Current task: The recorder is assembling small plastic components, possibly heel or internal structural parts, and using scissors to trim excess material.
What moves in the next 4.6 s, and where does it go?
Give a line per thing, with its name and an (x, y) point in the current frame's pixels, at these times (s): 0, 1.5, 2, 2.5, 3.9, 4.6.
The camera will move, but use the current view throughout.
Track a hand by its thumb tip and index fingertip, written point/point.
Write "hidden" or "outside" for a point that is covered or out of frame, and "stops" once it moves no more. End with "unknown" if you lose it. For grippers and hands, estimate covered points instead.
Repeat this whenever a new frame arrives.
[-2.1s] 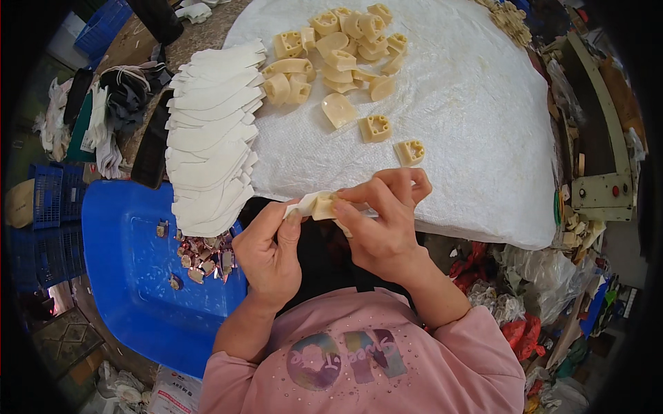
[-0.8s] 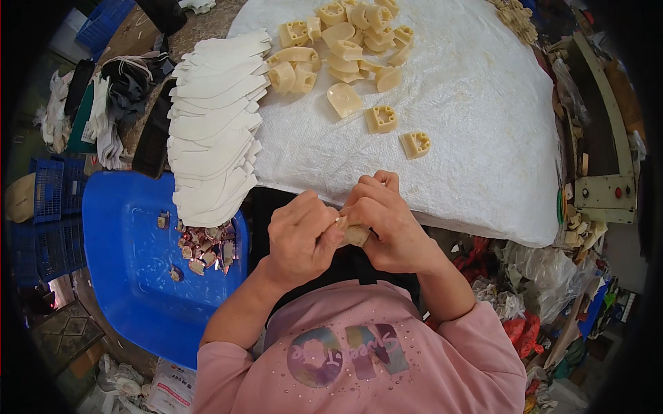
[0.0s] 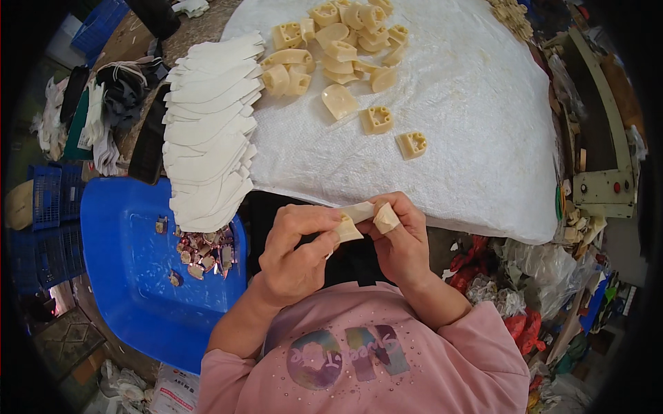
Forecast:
beige plastic heel block: (346, 228) (332, 221) (340, 260) (357, 262) (387, 280) (379, 282)
white-backed metallic heel cover strip: (357, 212) (343, 235) (332, 251) (349, 252) (388, 263) (378, 271)
left hand: (338, 238)/(335, 238) (328, 225)/(316, 217) (330, 251)/(324, 245) (348, 252)/(343, 245) (378, 269)/(382, 217) (376, 276)/(379, 233)
right hand: (383, 210)/(365, 204) (347, 228)/(334, 206) (346, 240)/(340, 236) (356, 247)/(362, 243) (399, 281)/(396, 257) (373, 273)/(355, 256)

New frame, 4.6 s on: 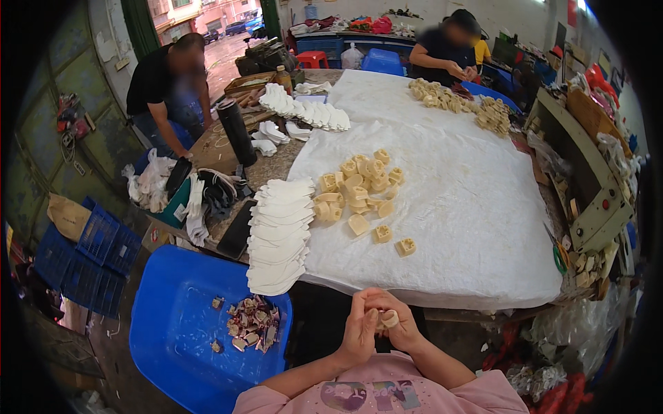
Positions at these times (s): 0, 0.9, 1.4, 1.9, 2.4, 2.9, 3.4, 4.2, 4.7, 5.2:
beige plastic heel block: (379, 322) (355, 311) (348, 301) (351, 291) (360, 296) (369, 300) (377, 304) (362, 299) (360, 297) (360, 293)
white-backed metallic heel cover strip: (378, 315) (352, 303) (344, 293) (348, 289) (356, 300) (364, 310) (370, 314) (364, 309) stops
left hand: (373, 309)/(377, 290) (348, 298)/(357, 277) (349, 295)/(352, 272) (358, 299)/(347, 270) (393, 312)/(370, 272) (375, 311)/(368, 283) (380, 316)/(375, 290) (381, 303)/(364, 291) (377, 299)/(356, 290) (378, 296)/(355, 288)
right hand: (375, 317)/(365, 310) (376, 300)/(358, 284) (381, 289)/(371, 272) (369, 296)/(369, 287) (373, 303)/(378, 293) (388, 286)/(379, 290) (383, 293)/(380, 296) (376, 287)/(367, 288) (371, 287)/(361, 284) (373, 284)/(363, 280)

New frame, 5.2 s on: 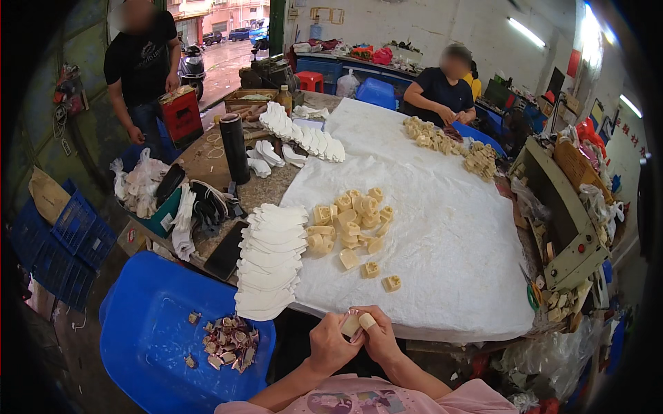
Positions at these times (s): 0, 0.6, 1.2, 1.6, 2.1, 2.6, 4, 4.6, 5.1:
beige plastic heel block: (351, 325) (354, 326) (352, 335) (351, 333) (254, 339) (223, 348) hidden hidden hidden
white-backed metallic heel cover strip: (354, 336) (356, 336) (354, 346) (353, 344) (259, 334) (223, 352) hidden hidden hidden
white-backed metallic heel cover strip: hidden hidden hidden hidden hidden (266, 306) hidden (315, 299) (325, 304)
left hand: (365, 327)/(345, 320) (366, 328)/(348, 321) (363, 341)/(346, 331) (362, 336)/(343, 328) (266, 344)/(251, 333) (250, 312)/(245, 300) (339, 328)/(338, 307) (310, 298)/(325, 293) (321, 303)/(333, 299)
right hand: (361, 316)/(350, 312) (363, 314)/(350, 313) (351, 322)/(345, 326) (358, 320)/(346, 320) (329, 311)/(326, 302) (282, 283)/(275, 274) (338, 313)/(332, 310) (402, 289)/(397, 271) (401, 288)/(400, 275)

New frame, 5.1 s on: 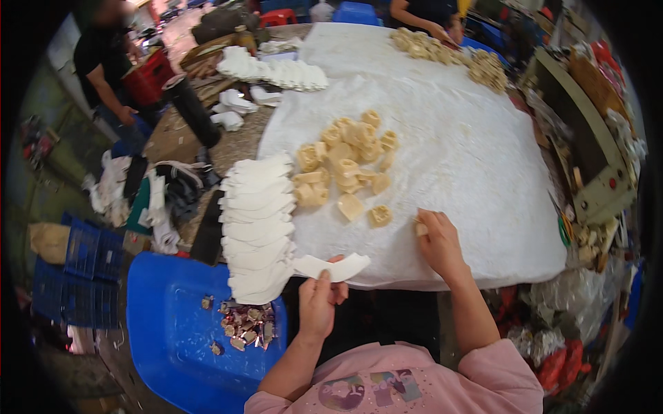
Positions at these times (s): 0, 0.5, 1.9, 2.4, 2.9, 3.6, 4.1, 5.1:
beige plastic heel block: (420, 224) (421, 219) (381, 255) (358, 281) (360, 288) (352, 272) (356, 273) (361, 300)
white-backed metallic heel cover strip: (331, 269) (337, 268) (327, 272) (328, 268) (329, 277) (333, 276) (343, 281) (359, 299)
left hand: (326, 271)/(341, 260) (331, 272)/(346, 259) (321, 276)/(334, 262) (324, 272)/(338, 256) (335, 283)/(354, 263) (325, 282)/(328, 269) (339, 287)/(344, 272) (359, 296)/(355, 299)
right hand: (421, 232)/(418, 216) (431, 228)/(423, 207) (388, 264)/(390, 249) (367, 281)/(369, 270) (366, 284)/(372, 279) (368, 282)/(360, 275) (365, 287)/(365, 284) (367, 303)/(365, 297)

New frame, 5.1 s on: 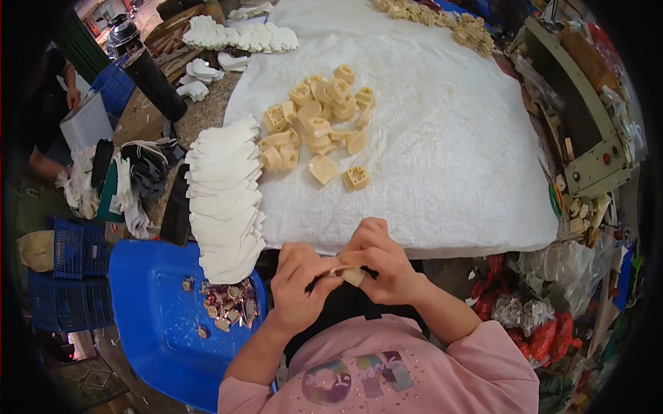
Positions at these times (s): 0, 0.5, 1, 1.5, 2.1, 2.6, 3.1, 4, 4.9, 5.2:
beige plastic heel block: (337, 271) (322, 262) (348, 259) (353, 281) (339, 257) (345, 271) (340, 264) (338, 286) (330, 255) (337, 266)
white-backed metallic heel cover strip: (336, 269) (346, 239) (358, 257) (361, 282) (348, 266) (337, 263) (330, 274) (333, 280) (329, 254) (333, 281)
left hand: (335, 266)/(330, 269) (320, 270)/(315, 273) (342, 272)/(343, 268) (341, 281)/(337, 288) (334, 262)/(325, 258) (338, 266)/(328, 262) (321, 278)/(316, 232) (324, 287)/(320, 248) (359, 285)/(322, 233) (349, 275)/(328, 244)
right hand: (345, 274)/(342, 268) (353, 263)/(349, 247) (369, 257)/(348, 250) (357, 280)/(339, 250) (347, 263)/(336, 247) (338, 268)/(340, 258) (345, 275)/(339, 244) (334, 284)/(317, 273) (334, 268)/(336, 247) (353, 243)/(339, 252)

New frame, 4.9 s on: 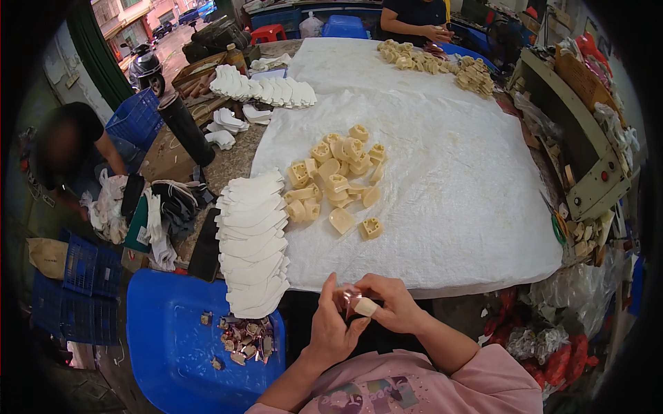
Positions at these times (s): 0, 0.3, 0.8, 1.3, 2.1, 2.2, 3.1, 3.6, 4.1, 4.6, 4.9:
beige plastic heel block: (347, 299) (353, 309) (358, 310) (367, 302) (339, 306) (318, 312) hidden hidden hidden hidden hidden
white-backed metallic heel cover strip: (346, 298) (349, 321) (357, 321) (368, 318) (345, 321) (319, 298) hidden hidden hidden hidden hidden
white-backed metallic heel cover strip: hidden hidden hidden hidden hidden hidden hidden hidden hidden (318, 215) (321, 280)
left hand: (372, 324)/(340, 280) (363, 317)/(345, 289) (363, 317)/(357, 289) (375, 304)/(356, 290) (352, 306)/(325, 296) (332, 309)/(306, 300) (268, 262)/(265, 240) (278, 256)/(271, 234) (274, 259)/(270, 237) (292, 270)/(278, 235) (321, 288)/(324, 272)
right hand: (350, 310)/(352, 292) (368, 289)/(355, 296) (361, 299)/(360, 297) (371, 289)/(361, 285) (343, 295)/(334, 287) (329, 296)/(317, 288) (293, 205)/(273, 202) (272, 209)/(251, 209) (260, 212)/(243, 213) (320, 219)/(300, 203) (332, 278)/(318, 262)

